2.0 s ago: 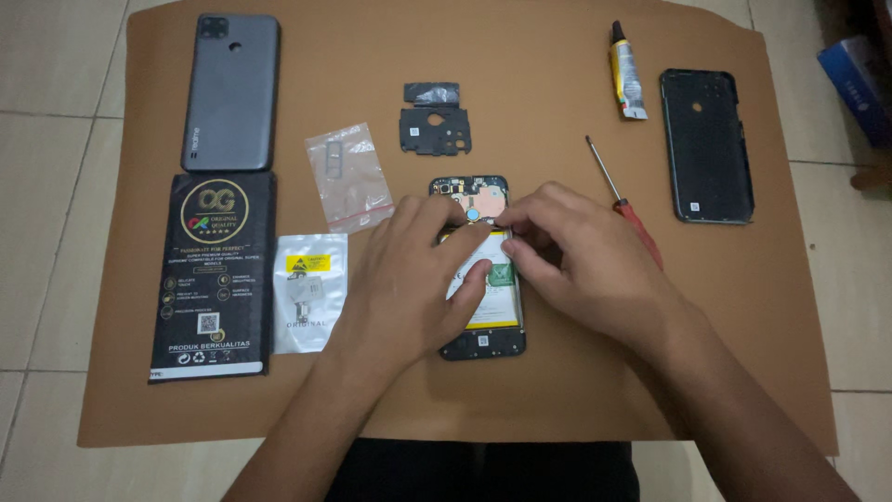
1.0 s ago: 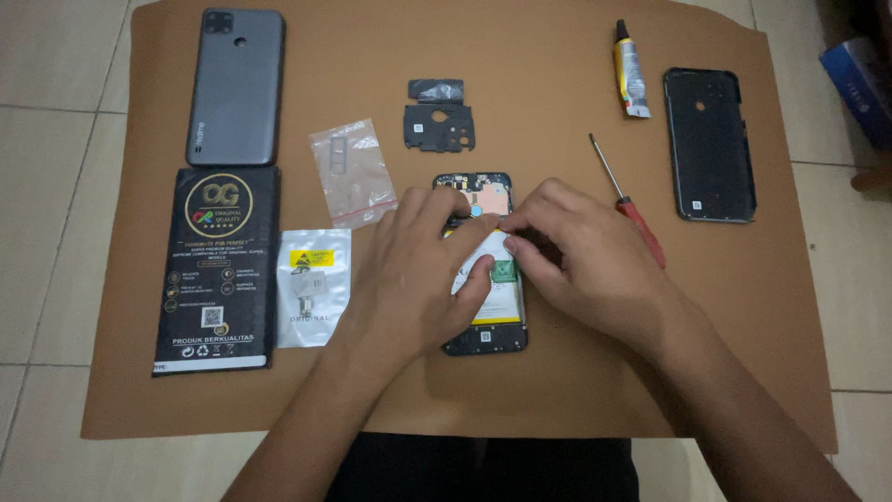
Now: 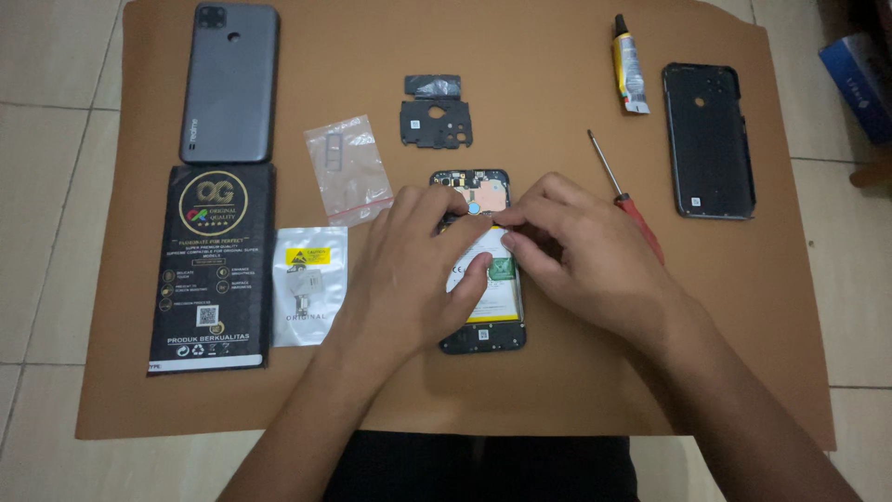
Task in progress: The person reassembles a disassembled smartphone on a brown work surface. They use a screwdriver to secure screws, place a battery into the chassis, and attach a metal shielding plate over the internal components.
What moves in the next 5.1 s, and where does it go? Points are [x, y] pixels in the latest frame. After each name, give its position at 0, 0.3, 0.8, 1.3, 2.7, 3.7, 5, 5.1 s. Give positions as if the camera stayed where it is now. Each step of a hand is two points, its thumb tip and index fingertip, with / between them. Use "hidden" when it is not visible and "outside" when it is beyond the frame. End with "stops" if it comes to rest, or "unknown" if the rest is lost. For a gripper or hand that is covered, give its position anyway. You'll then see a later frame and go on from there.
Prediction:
black shielding plate: [435, 119] [435, 119] [435, 119] [435, 119] [475, 112] [489, 235] [504, 218] [491, 215]
left hand: [484, 260]/[489, 222] [484, 261]/[487, 224] [474, 271]/[471, 234] [465, 265]/[471, 199] [438, 230]/[427, 176] [462, 237]/[464, 183] [461, 244]/[442, 202] [453, 225]/[436, 184]
right hand: [509, 242]/[501, 220] [507, 242]/[503, 221] [508, 242]/[506, 221] [530, 221]/[506, 207] [494, 122]/[495, 108] [541, 255]/[533, 242] [513, 272]/[521, 240] [538, 246]/[539, 214]

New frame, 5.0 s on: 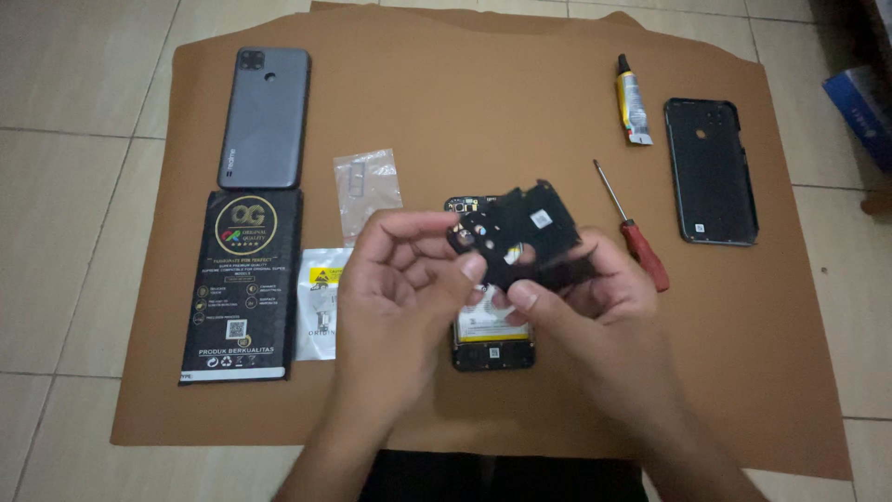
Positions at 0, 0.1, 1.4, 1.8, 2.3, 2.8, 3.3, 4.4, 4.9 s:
opened smartphone chassis with battery: [491, 307] [491, 307] [491, 307] [491, 307] [491, 307] [491, 307] [491, 307] [495, 284] [501, 269]
black shielding plate: [514, 237] [502, 234] [487, 222] [488, 221] [486, 223] [484, 226] [485, 228] [485, 221] [496, 219]
left hand: [473, 262]/[455, 221] [465, 243]/[450, 205] [457, 218]/[456, 192] [464, 221]/[460, 194] [460, 222]/[453, 195] [459, 224]/[454, 194] [460, 228]/[456, 198] [466, 225]/[468, 194] [470, 222]/[454, 176]
right hand: [524, 289]/[531, 258] [548, 264]/[549, 233] [515, 228]/[509, 195] [513, 225]/[506, 192] [514, 227]/[510, 190] [530, 254]/[521, 237] [518, 293]/[510, 230] [492, 381]/[528, 294] [561, 196]/[541, 179]

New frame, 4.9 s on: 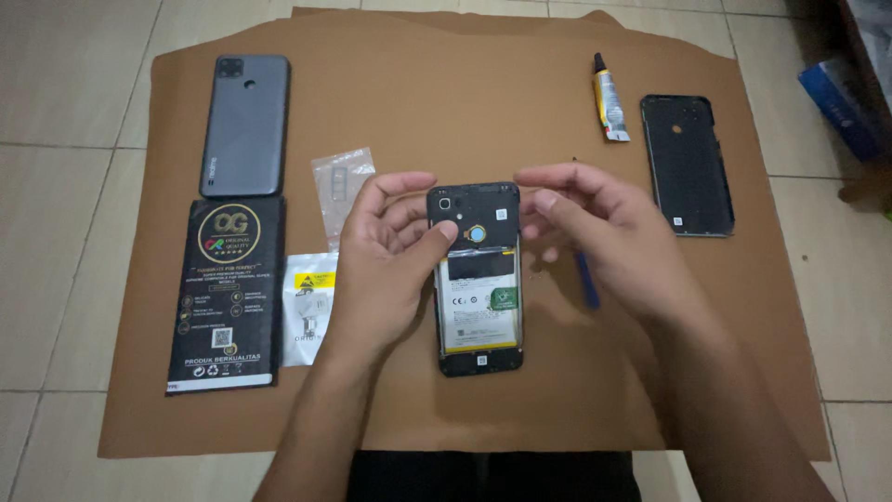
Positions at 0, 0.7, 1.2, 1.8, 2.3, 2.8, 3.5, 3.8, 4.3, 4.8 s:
blue plastic pry tool: [587, 278] [587, 278] [587, 278] [587, 278] [587, 278] [587, 278] [587, 278] [587, 278] [583, 225] [533, 240]
left hand: [451, 226]/[432, 180] [444, 224]/[432, 182] [457, 231]/[437, 183] [461, 232]/[437, 184] [463, 234]/[438, 184] [464, 235]/[440, 186] [460, 232]/[448, 190] stops
right hand: [541, 198]/[521, 180] [518, 214]/[509, 180] [516, 228]/[503, 181] [516, 221]/[505, 184] [516, 212]/[504, 184] [512, 210]/[503, 186] [557, 188]/[548, 173] [606, 215]/[604, 207] [588, 253]/[591, 228] [554, 263]/[547, 236]

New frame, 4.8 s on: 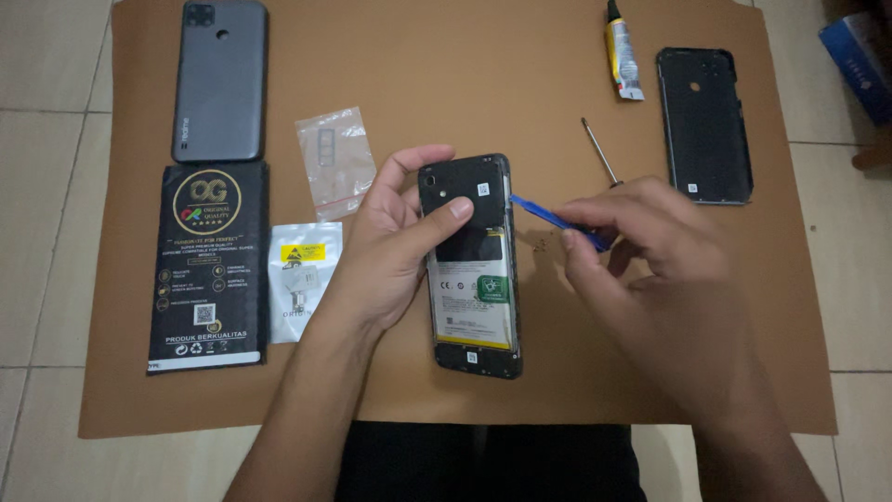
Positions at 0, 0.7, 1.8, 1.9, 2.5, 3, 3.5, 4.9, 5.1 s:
blue plastic pry tool: [555, 220] [542, 228] [542, 211] [541, 211] [544, 215] [546, 215] [545, 210] [535, 199] [535, 189]
right hand: [566, 240]/[559, 210] [551, 246]/[547, 218] [570, 219]/[562, 206] [568, 215]/[561, 201] [576, 221]/[565, 208] [580, 222]/[573, 212] [575, 206]/[539, 204] [506, 208]/[516, 223] [512, 196]/[512, 217]

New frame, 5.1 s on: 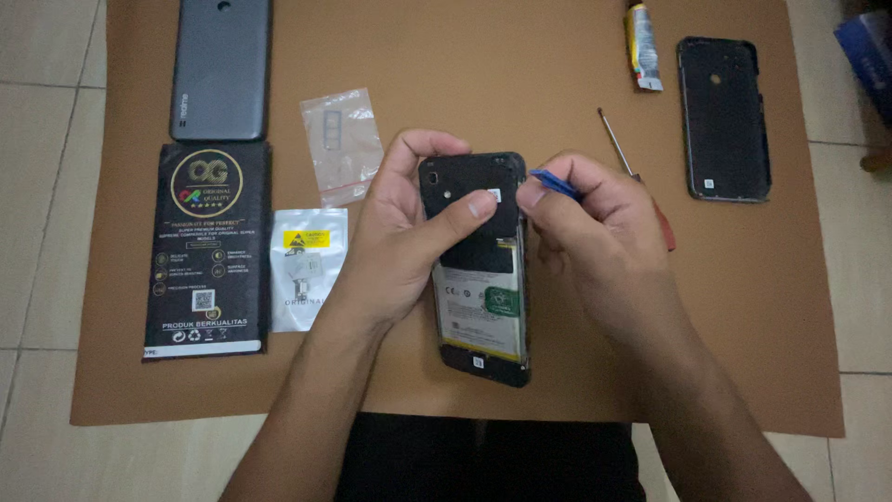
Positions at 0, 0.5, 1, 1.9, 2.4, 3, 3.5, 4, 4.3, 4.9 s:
blue plastic pry tool: [557, 184] [560, 177] [561, 176] [560, 168] [559, 168] [562, 211] [558, 213] [591, 177] [594, 153] [602, 154]
left hand: [485, 203]/[464, 151] [491, 208]/[469, 160] [498, 204]/[470, 159] [503, 209]/[479, 162] [498, 203]/[472, 157] [486, 194]/[462, 147] [486, 193]/[462, 148] [488, 195]/[462, 152] stops
right hand: [531, 190]/[529, 212] [529, 182]/[536, 206] [531, 188]/[533, 203] [531, 173]/[534, 200] [533, 173]/[527, 195] [554, 223]/[553, 210] [544, 223]/[550, 202] [541, 195]/[563, 210] [517, 197]/[572, 201] [528, 212]/[584, 204]

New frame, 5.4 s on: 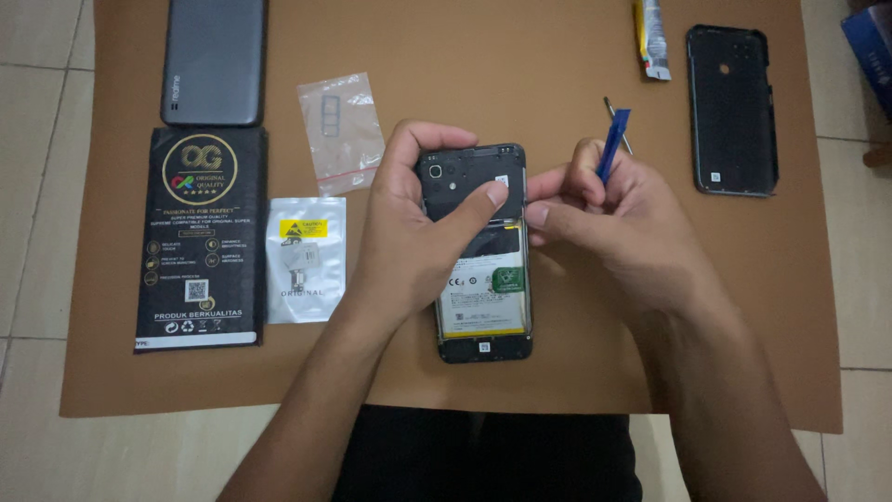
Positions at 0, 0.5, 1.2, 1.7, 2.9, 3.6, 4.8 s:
opened smartphone chassis with battery: [477, 254] [488, 248] [494, 254] [494, 255] [488, 245] [479, 235] [476, 230]
black shielding plate: [472, 185] [489, 183] [498, 192] [497, 193] [487, 180] [472, 168] [461, 160]
blue plastic pry tool: [613, 146] [625, 142] [627, 125] [622, 121] [629, 139] [609, 156] [603, 181]
left hand: [498, 188]/[471, 143] [484, 184]/[476, 129] [466, 166]/[487, 156] [466, 168]/[487, 158] [492, 196]/[475, 139] [477, 181]/[455, 131] [468, 173]/[442, 127]
right hand: [540, 207]/[594, 196] [545, 198]/[595, 191] [550, 169]/[598, 177] [548, 165]/[591, 170] [553, 215]/[599, 190] [540, 230]/[584, 202] [548, 243]/[580, 234]

